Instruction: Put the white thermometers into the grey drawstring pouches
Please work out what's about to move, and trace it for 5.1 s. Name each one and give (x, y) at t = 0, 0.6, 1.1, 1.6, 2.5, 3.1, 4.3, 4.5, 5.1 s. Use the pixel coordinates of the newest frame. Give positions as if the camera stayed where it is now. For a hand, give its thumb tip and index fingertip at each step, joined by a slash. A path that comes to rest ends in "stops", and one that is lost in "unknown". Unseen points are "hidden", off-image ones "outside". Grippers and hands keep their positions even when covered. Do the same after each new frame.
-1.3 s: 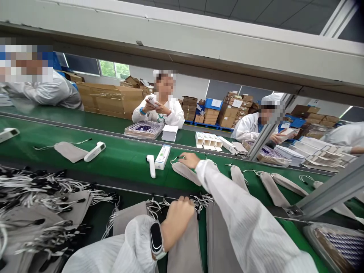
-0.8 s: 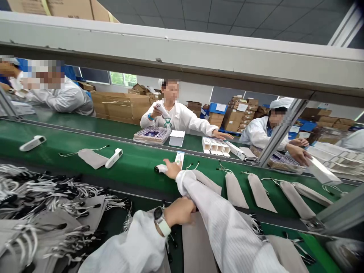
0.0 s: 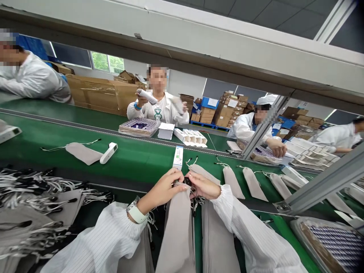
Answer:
grey drawstring pouch: (176, 227) (172, 233) (188, 227) (190, 175) (280, 186) stops
white thermometer: (109, 152) (109, 152) (109, 152) (109, 152) (109, 152) (109, 152) (175, 157) (202, 162) hidden
grey drawstring pouch: hidden hidden hidden (188, 246) (188, 246) (188, 246) (184, 219) (187, 220) (176, 220)
left hand: (186, 185)/(181, 186) (187, 190)/(180, 193) (190, 185)/(190, 197) (196, 208)/(197, 188) (190, 231)/(192, 203) (186, 203)/(185, 198) (189, 194)/(188, 200) (189, 188)/(185, 191) (183, 178)/(178, 183)
right hand: (190, 174)/(187, 181) (196, 184)/(191, 198) (205, 186)/(192, 176) (181, 162)/(188, 157) (201, 206)/(197, 196) (191, 207)/(187, 197) (175, 162)/(176, 150) (200, 156)/(207, 139) (193, 171)/(186, 179)

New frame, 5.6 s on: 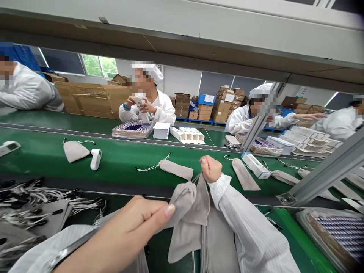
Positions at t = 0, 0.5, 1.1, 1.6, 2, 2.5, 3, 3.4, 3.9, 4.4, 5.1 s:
grey drawstring pouch: (181, 201) (217, 226) (238, 187) (223, 199) (213, 196) (210, 171) (230, 178) stops
grey drawstring pouch: (197, 206) (189, 222) (165, 217) (171, 220) (168, 216) (166, 228) (159, 221) (150, 231) (159, 225) (172, 217) (167, 224)
white thermometer: (96, 159) (96, 159) (96, 159) (96, 159) (96, 159) (96, 159) (96, 159) (96, 159) (164, 162) (180, 167) hidden
left hand: (168, 202)/(150, 225) (179, 199)/(184, 176) (177, 186)/(183, 185) (180, 183)/(182, 187) (177, 181)/(178, 183) (176, 209)/(173, 202) (173, 187)/(166, 191) (175, 192)/(172, 196) (175, 189)/(175, 194) (172, 176)/(172, 183) (164, 202)/(161, 227)
right hand: (204, 157)/(199, 161) (212, 192)/(204, 185) (227, 158)/(222, 155) (210, 175)/(204, 168) (201, 167)/(197, 162) (209, 154)/(213, 151) (177, 189)/(176, 183) (174, 162)/(173, 166) (163, 161)/(165, 153) (179, 161)/(177, 163) (189, 170)/(181, 168)

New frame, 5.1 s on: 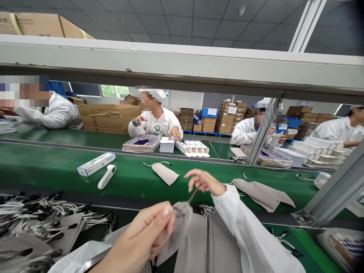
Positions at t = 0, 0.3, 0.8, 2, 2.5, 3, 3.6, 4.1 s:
grey drawstring pouch: (177, 227) (190, 198) hidden (227, 196) stops
white thermometer: (107, 177) (107, 177) (107, 177) (107, 177) (107, 177) (125, 181) (155, 188) hidden
grey drawstring pouch: (195, 246) (195, 246) (195, 246) (173, 243) (175, 243) (173, 239) (171, 234) (175, 233)
left hand: (172, 214)/(169, 239) (181, 209)/(181, 227) (189, 221)/(191, 220) (182, 199)/(175, 210) (184, 211)/(178, 217) (185, 213)/(189, 207) (180, 199)/(181, 204) (180, 195)/(181, 201)
right hand: (193, 184)/(186, 182) (179, 209)/(178, 199) unknown

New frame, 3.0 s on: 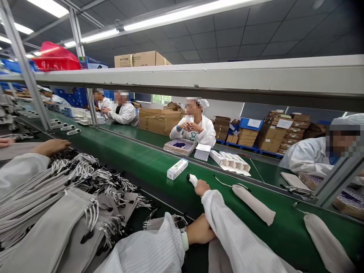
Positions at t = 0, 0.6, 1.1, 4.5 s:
white thermometer: (199, 182) (238, 201) hidden hidden
grey drawstring pouch: (219, 258) (224, 252) (230, 253) outside
left hand: (225, 233)/(229, 229) (224, 215)/(222, 221) (226, 211)/(224, 218) (218, 260)/(210, 245)

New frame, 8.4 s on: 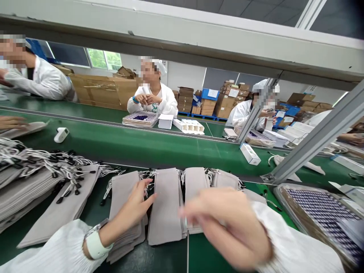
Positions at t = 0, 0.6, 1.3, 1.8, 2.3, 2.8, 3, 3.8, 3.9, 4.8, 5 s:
stack of grey pouches: (166, 206) (168, 202) (167, 199) (167, 199) (167, 199) (165, 203) (166, 204) (174, 193) stops
left hand: (158, 193)/(154, 183) (165, 189)/(164, 185) (162, 176)/(162, 187) unknown
right hand: (200, 220)/(176, 223) (176, 191)/(177, 195) (190, 171)/(186, 174) (197, 186)/(199, 192) (197, 186)/(195, 182) (172, 187)/(170, 186) (172, 201)/(173, 208) (174, 176)/(173, 174) (173, 178)/(171, 172) (176, 176)/(173, 173) (180, 168)/(177, 170)

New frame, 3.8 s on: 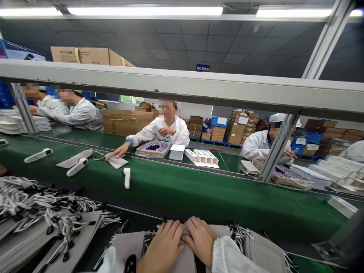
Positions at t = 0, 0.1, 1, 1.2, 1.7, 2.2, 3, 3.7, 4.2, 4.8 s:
white thermometer: (127, 177) (127, 177) (127, 177) (127, 177) (127, 177) (158, 182) (237, 185) hidden hidden hidden
grey drawstring pouch: hidden hidden hidden (189, 258) (196, 250) (183, 251) (208, 237) (197, 238) (203, 207) (220, 179)
left hand: (177, 241)/(182, 232) (179, 242)/(184, 231) (187, 233)/(189, 236) (194, 229)/(198, 222) (202, 237)/(197, 236) (202, 244)/(207, 236) (218, 199)/(209, 202) (203, 192)/(196, 199) (203, 184)/(190, 199) (223, 208)/(221, 197)
right hand: (187, 236)/(187, 231) (187, 238)/(183, 228) (191, 237)/(187, 231) (197, 226)/(193, 228) (196, 201)/(196, 209) (162, 188)/(164, 176) (227, 177)/(226, 170) (212, 183)/(211, 186) (235, 172)/(231, 181) (220, 179)/(220, 175)

